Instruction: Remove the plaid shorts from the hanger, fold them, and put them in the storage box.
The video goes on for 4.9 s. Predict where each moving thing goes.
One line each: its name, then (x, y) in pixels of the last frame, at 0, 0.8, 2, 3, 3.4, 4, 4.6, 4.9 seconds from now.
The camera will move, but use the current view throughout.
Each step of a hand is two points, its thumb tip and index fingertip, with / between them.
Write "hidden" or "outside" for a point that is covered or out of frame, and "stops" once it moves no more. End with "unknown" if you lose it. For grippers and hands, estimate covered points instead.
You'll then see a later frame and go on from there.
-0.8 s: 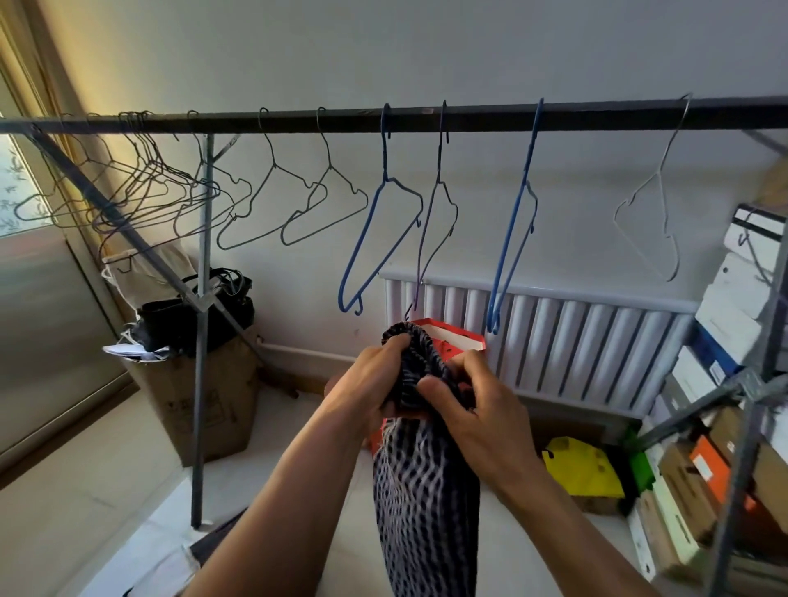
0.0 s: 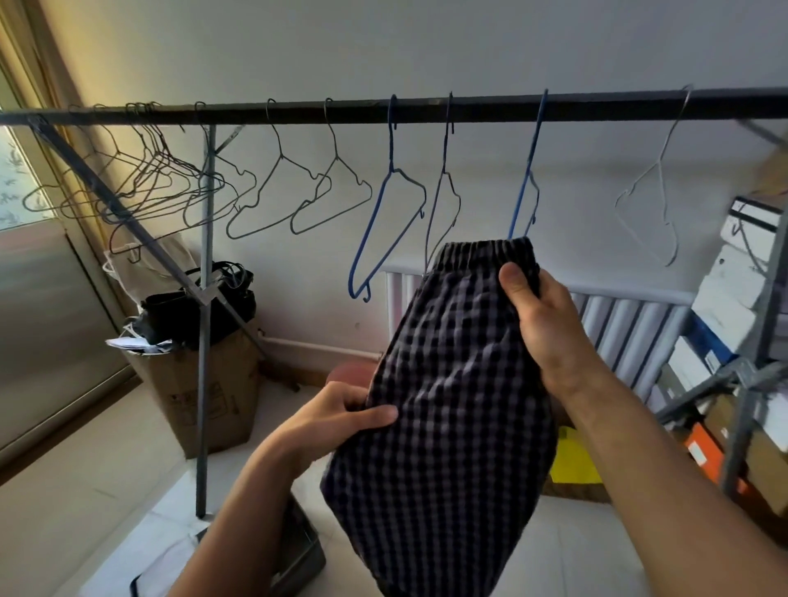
plaid shorts: (443, 418) (390, 440) (394, 431) (400, 435) (397, 426) (372, 438) (317, 444) (265, 427)
left hand: (398, 412)/(397, 419) (344, 423)/(361, 358) (323, 371)/(322, 327) (291, 384)/(348, 377) (337, 393)/(347, 384) (295, 369)/(307, 366) (233, 371)/(237, 355) (199, 416)/(197, 361)
right hand: (507, 259)/(490, 266) (460, 389)/(445, 353) (446, 369)/(444, 380) (460, 287)/(439, 297) (483, 297)/(456, 311) (417, 377)/(437, 340) (368, 352)/(367, 329) (314, 381)/(319, 338)

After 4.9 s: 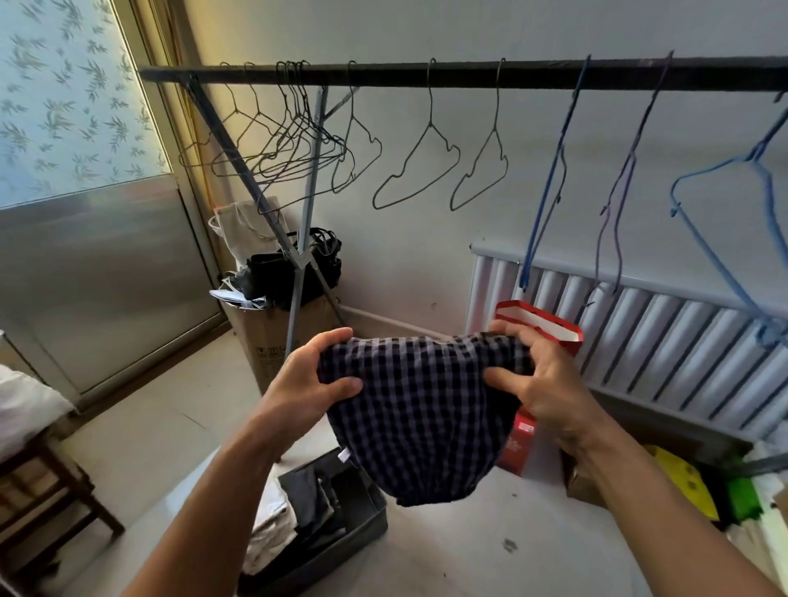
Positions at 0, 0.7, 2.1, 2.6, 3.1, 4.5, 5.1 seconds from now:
plaid shorts: (425, 412) (326, 438) (247, 332) (225, 352) (222, 396) (260, 498) (271, 510)
left hand: (360, 389)/(354, 334) (247, 341)/(269, 366) (183, 334)/(187, 333) (156, 354)/(167, 356) (164, 397)/(172, 399) (247, 502)/(243, 493) (272, 520)/(268, 503)
right hand: (480, 374)/(483, 328) (407, 328)/(390, 342) (282, 301)/(275, 298) (268, 315)/(265, 320) (249, 356)/(251, 365) (271, 488)/(273, 474) (275, 514)/(274, 494)

